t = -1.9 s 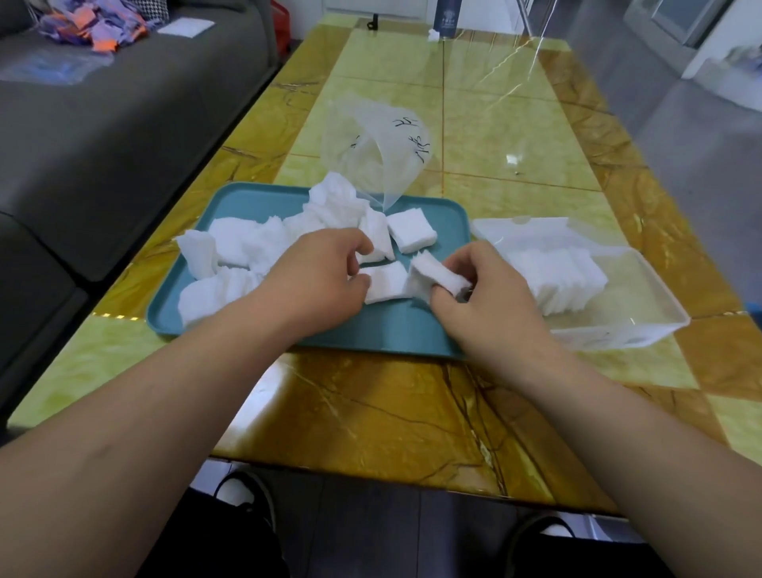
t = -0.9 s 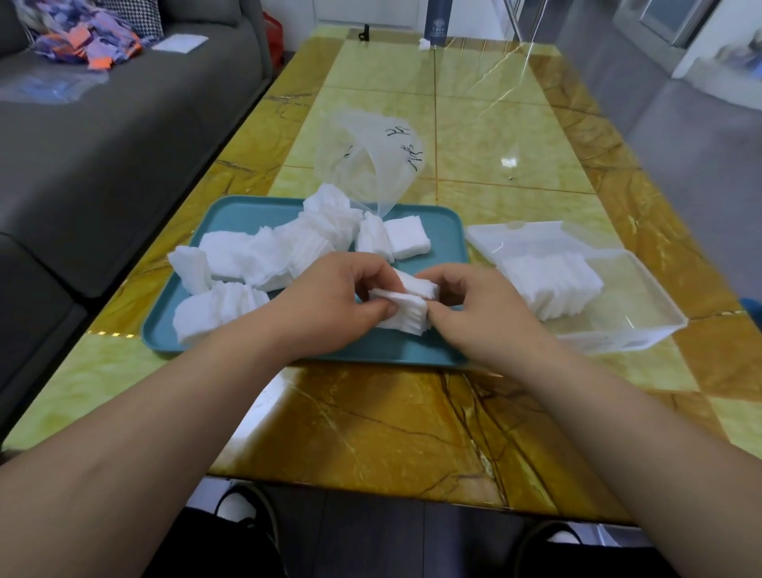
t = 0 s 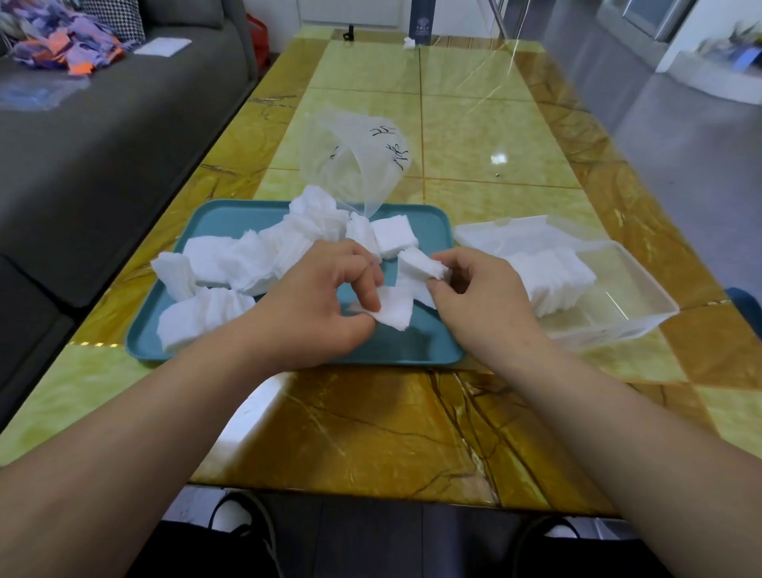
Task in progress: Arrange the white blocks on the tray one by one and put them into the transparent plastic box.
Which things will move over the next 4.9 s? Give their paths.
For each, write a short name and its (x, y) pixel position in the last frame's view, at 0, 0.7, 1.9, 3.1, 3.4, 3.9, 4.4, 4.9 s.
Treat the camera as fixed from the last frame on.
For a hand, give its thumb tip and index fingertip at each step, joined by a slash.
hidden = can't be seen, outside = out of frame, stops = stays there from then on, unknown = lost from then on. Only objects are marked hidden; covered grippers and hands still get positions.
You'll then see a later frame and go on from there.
white cotton pad stack: (420, 274) (392, 294) (405, 287) (395, 306) (388, 305) (405, 275) (630, 226) (597, 266)
thin white cotton pad: (391, 306) (378, 298) (365, 263) hidden hidden hidden hidden hidden
left hand: (367, 317)/(373, 313) (369, 289)/(376, 281) (348, 264)/(347, 256) (395, 320)/(388, 300) (396, 316)/(394, 301) (398, 287)/(398, 275) (534, 249)/(532, 227) (556, 307)/(557, 271)
right hand: (434, 279)/(425, 267) (415, 287)/(396, 274) (421, 301)/(415, 267) (388, 296)/(398, 254) (410, 271)/(396, 248) (397, 301)/(411, 248) (623, 221)/(630, 228) (602, 271)/(610, 274)

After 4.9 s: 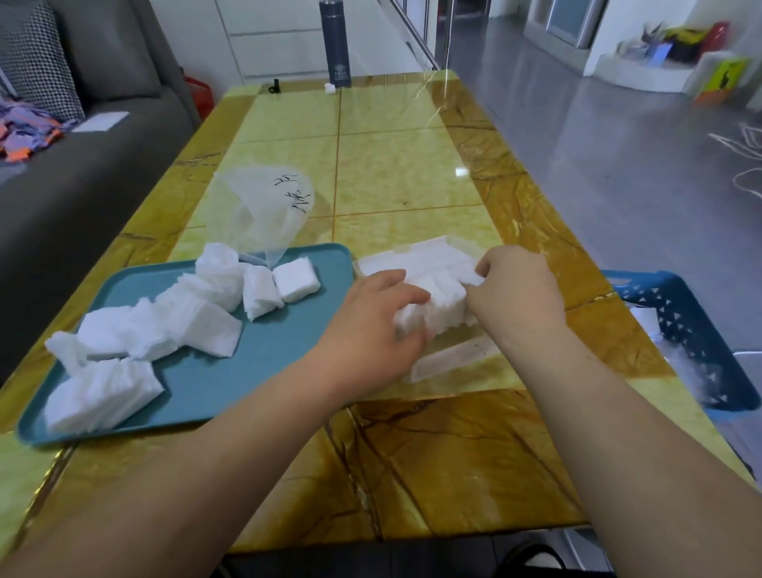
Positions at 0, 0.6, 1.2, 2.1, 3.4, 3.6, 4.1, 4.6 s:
square white cotton block: (295, 279) (304, 309) (314, 340) (300, 342) (298, 346) (311, 335) (328, 315) (326, 314)
folded white cotton block: (260, 291) (260, 291) (260, 291) (260, 291) (260, 291) (243, 312) (274, 340) (265, 341)
left hand: (428, 329)/(430, 293) (355, 295)/(348, 269) (288, 352)/(317, 331) (220, 340)/(236, 283) (248, 358)/(267, 341) (237, 320)/(239, 291) (263, 311)/(266, 322) (262, 347)/(254, 332)
right hand: (478, 286)/(483, 287) (475, 285)/(454, 255) (307, 333)/(297, 320) (277, 353)/(278, 317) (290, 350)/(270, 322) (303, 336)/(284, 317) (321, 317)/(305, 294) (316, 314)/(308, 284)

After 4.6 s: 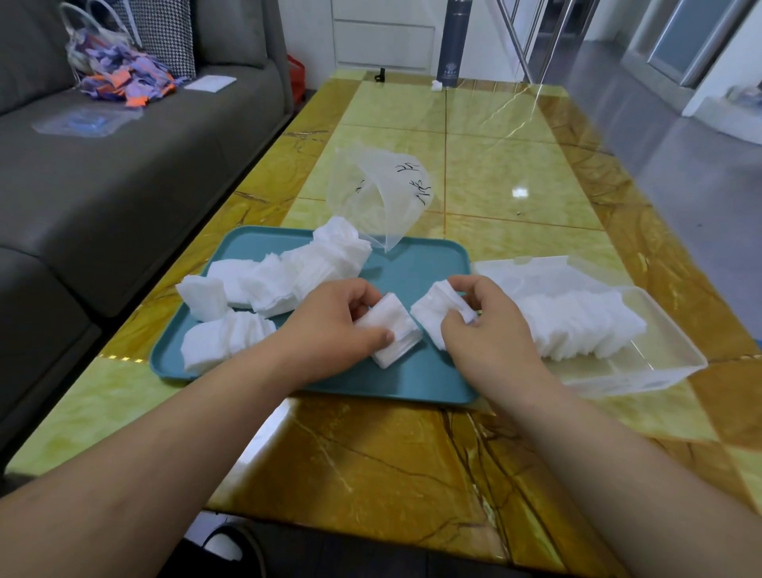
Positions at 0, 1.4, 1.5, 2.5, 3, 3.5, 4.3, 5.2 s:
square white cotton block: (441, 312) (425, 309) (427, 312) (432, 307) (436, 294) (413, 309) (408, 328) (605, 264)
folded white cotton block: (391, 328) (396, 347) (398, 346) (379, 327) (390, 330) (404, 338) hidden hidden
left hand: (389, 333)/(383, 316) (417, 323)/(408, 305) (418, 322)/(403, 300) (377, 336)/(383, 325) (391, 338)/(392, 330) (397, 341)/(396, 327) (408, 353)/(399, 330) (534, 289)/(546, 264)
right hand: (451, 312)/(445, 279) (416, 329)/(423, 281) (427, 319)/(429, 292) (440, 312)/(435, 288) (445, 300)/(445, 276) (424, 326)/(408, 301) (420, 350)/(410, 280) (604, 267)/(614, 270)

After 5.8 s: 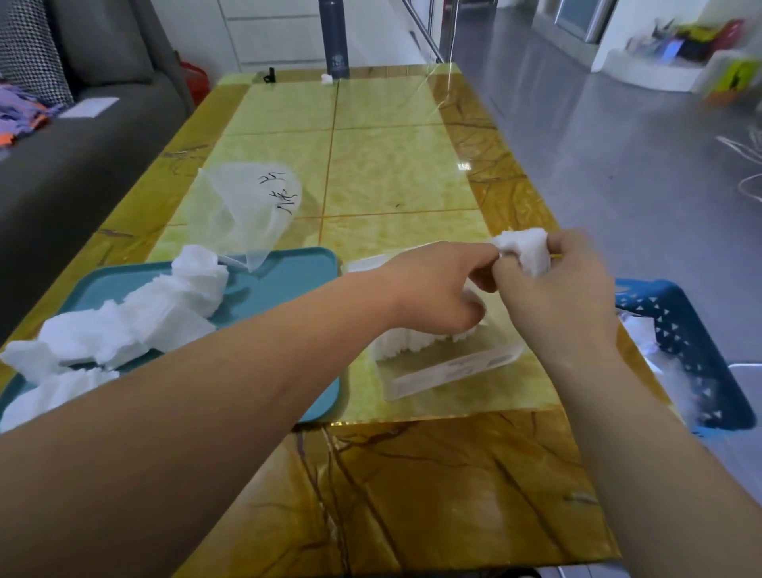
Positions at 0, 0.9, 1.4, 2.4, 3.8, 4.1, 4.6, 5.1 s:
square white cotton block: (524, 250) (461, 294) hidden hidden hidden hidden hidden hidden
loose white cotton pad stack: (173, 321) (173, 321) (173, 321) (173, 321) (173, 321) (278, 338) (263, 345) (275, 345)
pile of white cotton pads: (90, 336) (90, 336) (90, 336) (90, 336) (173, 337) (130, 319) stops
left hand: (476, 303)/(493, 288) (458, 326)/(435, 329) (421, 321)/(428, 302) (219, 363)/(208, 279) (188, 361)/(182, 324) (244, 375)/(227, 353) (219, 366)/(208, 333) (222, 369)/(205, 309)
right hand: (504, 253)/(534, 243) (462, 297)/(486, 308) (450, 289)/(468, 295) (232, 319)/(242, 340) (270, 316)/(261, 281) (268, 353)/(281, 294) (248, 371)/(261, 337) (235, 365)/(235, 351)

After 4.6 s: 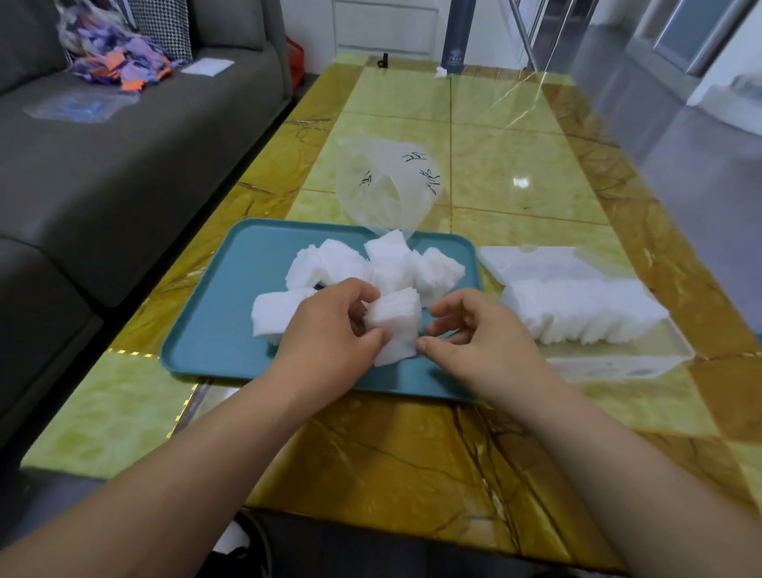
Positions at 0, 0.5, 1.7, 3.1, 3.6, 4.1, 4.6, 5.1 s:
thick white cotton pad stack: (281, 312) (281, 312) (281, 312) (281, 312) (281, 312) (281, 312) (292, 327) (342, 329)
loose white cotton pad stack: (394, 319) (415, 324) (441, 355) (417, 356) (420, 348) (403, 342) (355, 343) (387, 325)
left hand: (386, 330)/(380, 298) (403, 333)/(394, 274) (431, 366)/(429, 345) (414, 352)/(405, 342) (409, 358)/(407, 341) (399, 351)/(399, 345) (304, 347)/(289, 299) (339, 311)/(347, 319)
right hand: (416, 341)/(432, 311) (416, 332)/(420, 319) (434, 372)/(428, 318) (424, 370)/(412, 319) (440, 358)/(415, 311) (414, 356)/(397, 295) (377, 342)/(372, 325) (404, 329)/(399, 312)

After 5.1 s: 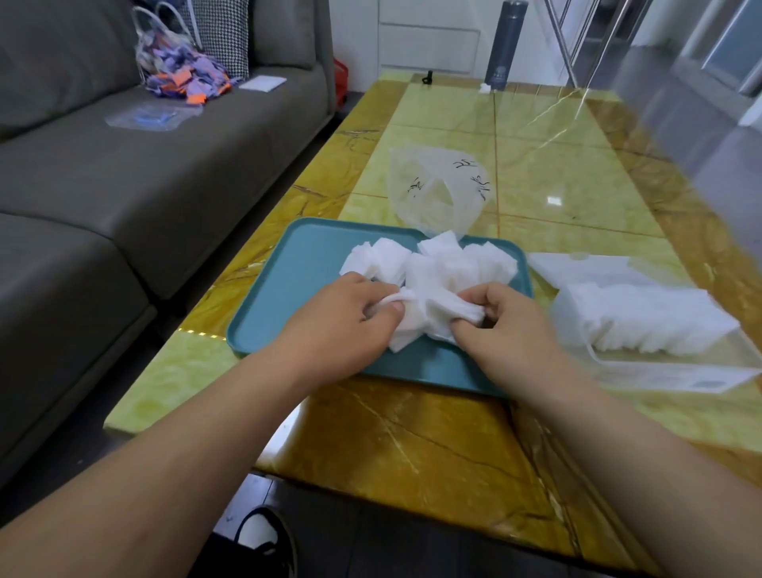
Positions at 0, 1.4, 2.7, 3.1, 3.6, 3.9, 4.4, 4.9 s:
thick white cotton pad stack: (402, 318) hidden (381, 316) (381, 316) (381, 316) (381, 316) (402, 317) (444, 340)
loose white cotton pad stack: (452, 312) (470, 312) (560, 317) (650, 320) (596, 327) (584, 339) (603, 345) (603, 345)
left hand: (398, 302)/(402, 311) (462, 321)/(448, 298) (548, 327)/(551, 310) (617, 328)/(582, 285) (605, 339)/(572, 304) (585, 348)/(576, 323) (421, 324)/(406, 292) (448, 339)/(459, 321)
right hand: (458, 325)/(454, 307) (481, 344)/(474, 300) (569, 338)/(566, 318) (664, 326)/(684, 349) (599, 344)/(647, 341) (604, 346)/(608, 343) (446, 320)/(441, 312) (448, 348)/(444, 326)

